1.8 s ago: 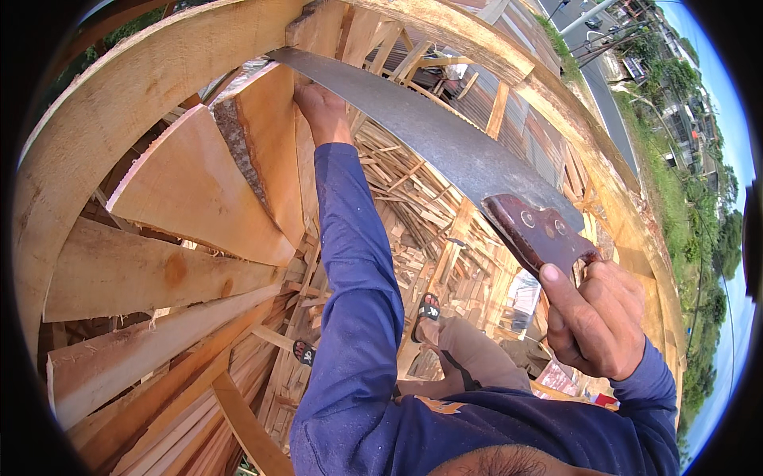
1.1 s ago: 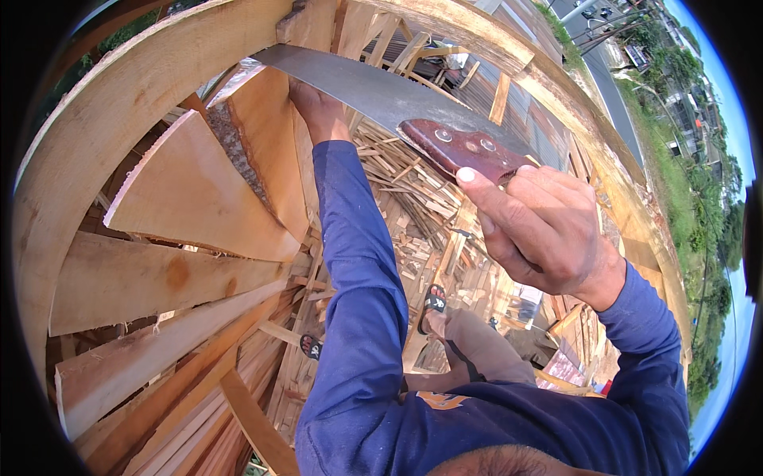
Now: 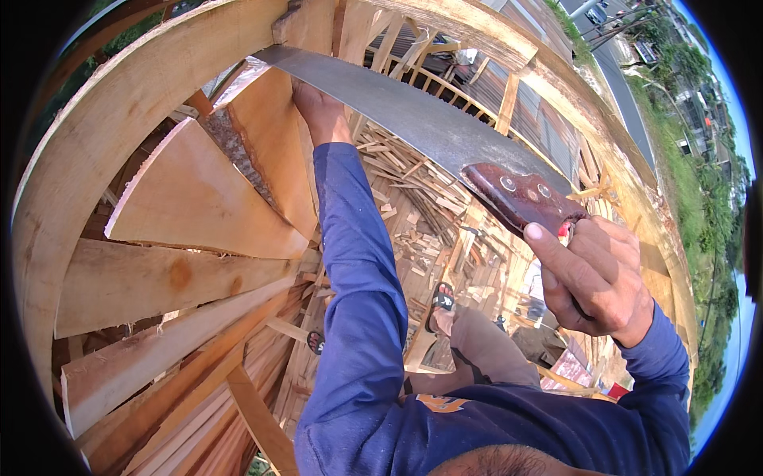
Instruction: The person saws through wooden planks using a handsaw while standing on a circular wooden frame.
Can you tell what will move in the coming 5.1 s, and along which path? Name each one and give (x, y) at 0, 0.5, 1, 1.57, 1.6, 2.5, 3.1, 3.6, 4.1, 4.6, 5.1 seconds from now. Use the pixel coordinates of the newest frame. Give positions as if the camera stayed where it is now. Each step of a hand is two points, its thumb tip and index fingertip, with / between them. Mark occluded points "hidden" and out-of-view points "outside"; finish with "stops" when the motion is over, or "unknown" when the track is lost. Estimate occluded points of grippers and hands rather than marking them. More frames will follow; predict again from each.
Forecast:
handsaw with reddish-brown handle: (432, 129) (419, 102) (421, 123) (354, 57) (343, 48) (304, 50) (388, 88) (429, 114) (405, 99) (365, 48) (341, 45)
left hand: (295, 68)/(303, 58) (311, 59)/(325, 51) (285, 72)/(297, 62) (310, 62)/(328, 51) (328, 57)/(346, 48) (310, 61)/(329, 48) (276, 74)/(292, 55) (268, 74)/(278, 58) (273, 74)/(279, 59) (329, 60)/(340, 48) (294, 61)/(298, 49)
right hand: (551, 264)/(532, 220) (528, 233)/(503, 179) (541, 255)/(521, 203) (411, 132)/(404, 107) (382, 108)/(391, 93) (332, 101)/(344, 89) (492, 193)/(466, 152) (534, 226)/(515, 194) (512, 196)/(482, 163) (411, 123)/(393, 90) (390, 105)/(381, 81)

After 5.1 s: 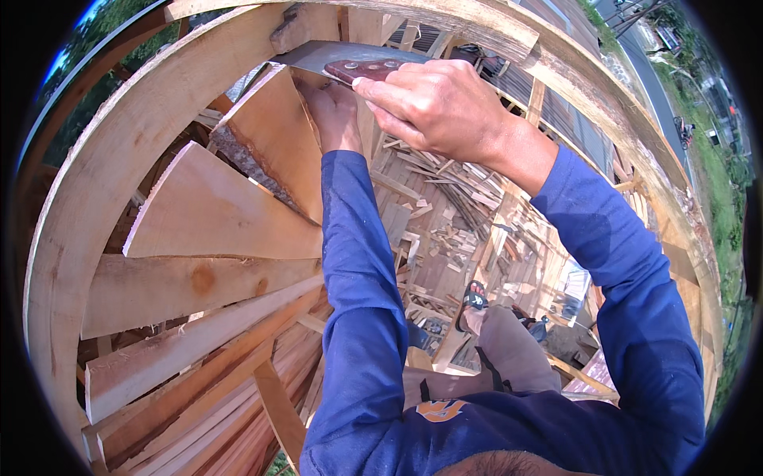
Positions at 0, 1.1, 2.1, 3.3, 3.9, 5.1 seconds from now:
handsaw with reddish-brown handle: (334, 58) (386, 71) (411, 82) (528, 192) (516, 247) (511, 225)
left hand: (304, 72)/(308, 59) (296, 71)/(311, 54) (271, 47)/(262, 53) (283, 49)/outside (269, 50)/outside (333, 128)/(294, 109)
right hand: (391, 113)/(379, 89) (453, 157)/(432, 107) (443, 152)/(434, 119) (557, 325)/(568, 286) (565, 302)/(565, 283) (578, 307)/(582, 281)

